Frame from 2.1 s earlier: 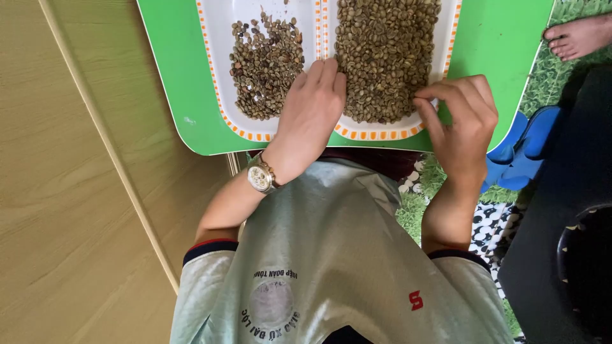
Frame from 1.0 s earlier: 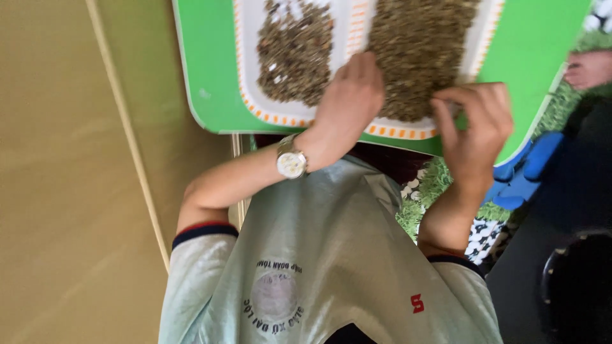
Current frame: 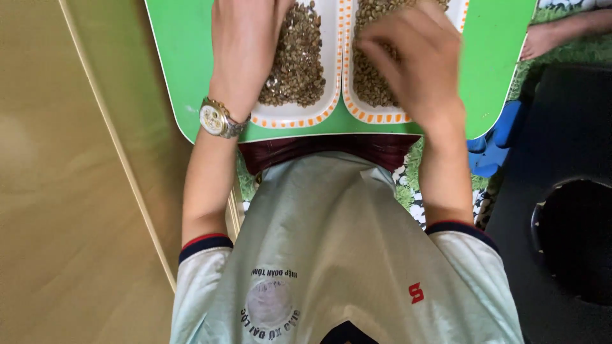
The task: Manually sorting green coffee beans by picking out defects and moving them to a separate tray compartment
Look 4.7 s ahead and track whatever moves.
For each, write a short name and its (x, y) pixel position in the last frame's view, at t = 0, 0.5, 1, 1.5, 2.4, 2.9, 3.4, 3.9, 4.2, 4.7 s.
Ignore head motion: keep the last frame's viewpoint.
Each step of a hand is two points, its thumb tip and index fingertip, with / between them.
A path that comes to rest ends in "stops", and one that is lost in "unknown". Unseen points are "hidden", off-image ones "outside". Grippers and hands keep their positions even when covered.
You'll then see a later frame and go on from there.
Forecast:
dark coffee bean: hidden hidden hidden hidden (415, 69) (411, 56) (396, 55) outside hidden hidden
left hand: outside (323, 28)/(322, 13) (408, 71)/(417, 55) (408, 69)/(409, 63) (409, 72)/(412, 62) (402, 73)/(409, 59) (392, 72)/(396, 63) (285, 3)/(279, 1) (285, 13)/(287, 6) (292, 15)/(297, 9)
right hand: (358, 44)/(367, 39) (419, 23)/(425, 12) (448, 93)/(461, 88) (449, 86)/(455, 79) (438, 83)/(443, 81) (436, 83)/(443, 75) (439, 84)/(443, 79) (361, 33)/(369, 31) (339, 2)/(347, 1) (373, 44)/(383, 36)

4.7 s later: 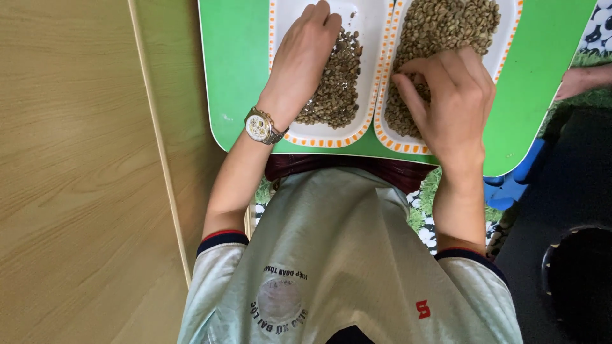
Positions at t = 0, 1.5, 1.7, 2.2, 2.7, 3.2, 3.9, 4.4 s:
left hand: (321, 39)/(327, 35) (463, 70)/(468, 66) (448, 88)/(462, 78) (437, 85)/(451, 80) (350, 90)/(347, 87) (300, 62)/(295, 45) (302, 60)/(302, 47) (310, 66)/(309, 53)
right hand: (398, 77)/(410, 71) (451, 67)/(446, 75) (446, 79)/(447, 86) (468, 75)/(474, 69) (405, 70)/(413, 54) (350, 69)/(345, 53) (343, 60)/(344, 55) (368, 78)/(368, 76)

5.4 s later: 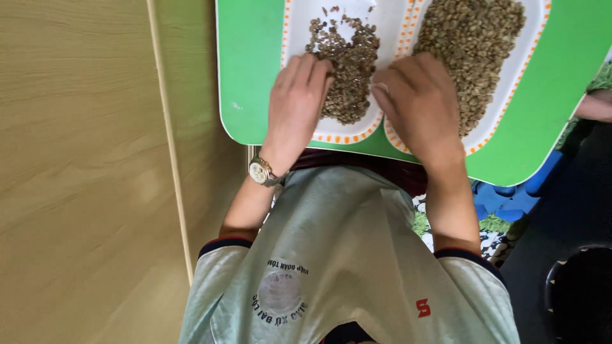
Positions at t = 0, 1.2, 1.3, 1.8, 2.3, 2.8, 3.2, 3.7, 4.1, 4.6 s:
left hand: (331, 83)/(333, 72) (310, 94)/(311, 84) (310, 95)/(312, 84) (312, 97)/(313, 87) (403, 109)/(409, 102) (346, 67)/(349, 60) (366, 61)/(366, 50) (352, 45)/(352, 36) (356, 39)/(358, 26) (473, 80)/(493, 72)
right hand: (375, 87)/(377, 80) (343, 64)/(343, 60) (345, 68)/(342, 59) (344, 61)/(347, 60) (469, 83)/(476, 80) (434, 84)/(443, 75) (526, 86)/(538, 78) (554, 145)/(554, 123) (558, 107)/(554, 106) (499, 79)/(491, 80)

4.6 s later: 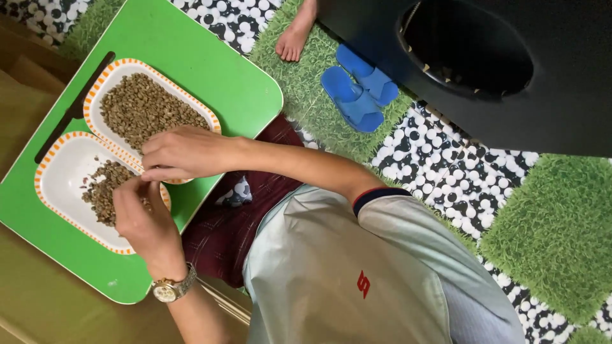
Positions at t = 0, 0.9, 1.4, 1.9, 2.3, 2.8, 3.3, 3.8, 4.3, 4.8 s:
green coffee bean: hidden (164, 189) (172, 183) (160, 173) hidden hidden hidden hidden hidden hidden
left hand: (155, 183)/(143, 179) (168, 186)/(160, 189) (172, 185)/(169, 182) (165, 182)/(151, 174) (147, 230)/(127, 235) (141, 224)/(129, 225) (140, 257)/(131, 255) (149, 242)/(144, 232) (148, 234)/(143, 227) (144, 239)/(143, 235)
right hand: (148, 178)/(162, 171) (146, 140)/(153, 137) (174, 179)/(180, 180) (165, 178)/(165, 174) (133, 122)/(120, 108) (114, 239)/(94, 240) (157, 232)/(145, 227) (144, 169)/(104, 140) (76, 213)/(60, 205) (132, 209)/(139, 208)

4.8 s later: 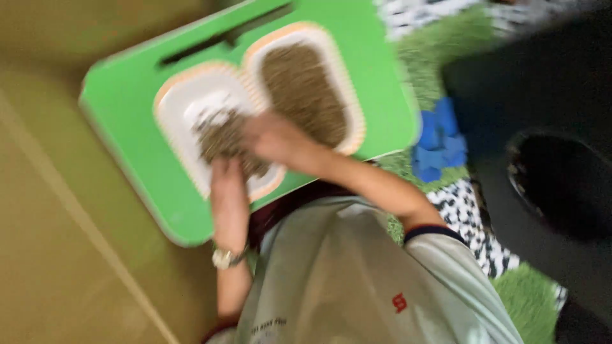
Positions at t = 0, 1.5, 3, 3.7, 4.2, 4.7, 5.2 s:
left hand: (241, 174)/(240, 171) (297, 155)/(300, 134) (310, 122)/(314, 109) (221, 92)/(219, 86) (151, 86)/(151, 85) (169, 109)/(159, 107) (209, 165)/(197, 156)
right hand: (245, 142)/(250, 145) (321, 111)/(314, 103) (334, 114)/(330, 105) (338, 100)/(339, 94) (371, 110)/(370, 103) (362, 103)/(362, 96) (243, 129)/(230, 117)

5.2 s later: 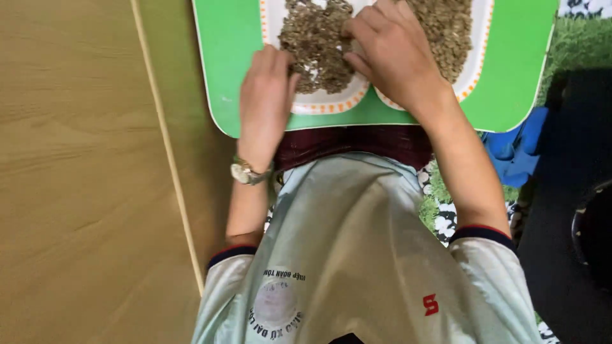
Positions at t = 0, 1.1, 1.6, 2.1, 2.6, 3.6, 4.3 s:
left hand: (295, 81)/(290, 65) (285, 81)/(283, 65) (311, 58)/(308, 49) (348, 83)/(344, 82) (388, 90)/(392, 72) (307, 91)/(308, 79) (295, 98)/(296, 77)
right hand: (351, 58)/(349, 37) (325, 55)/(322, 46) (366, 3)/(364, 23) (376, 77)/(372, 67) (423, 64)/(425, 59) (340, 94)/(337, 84) (318, 89)/(316, 79)

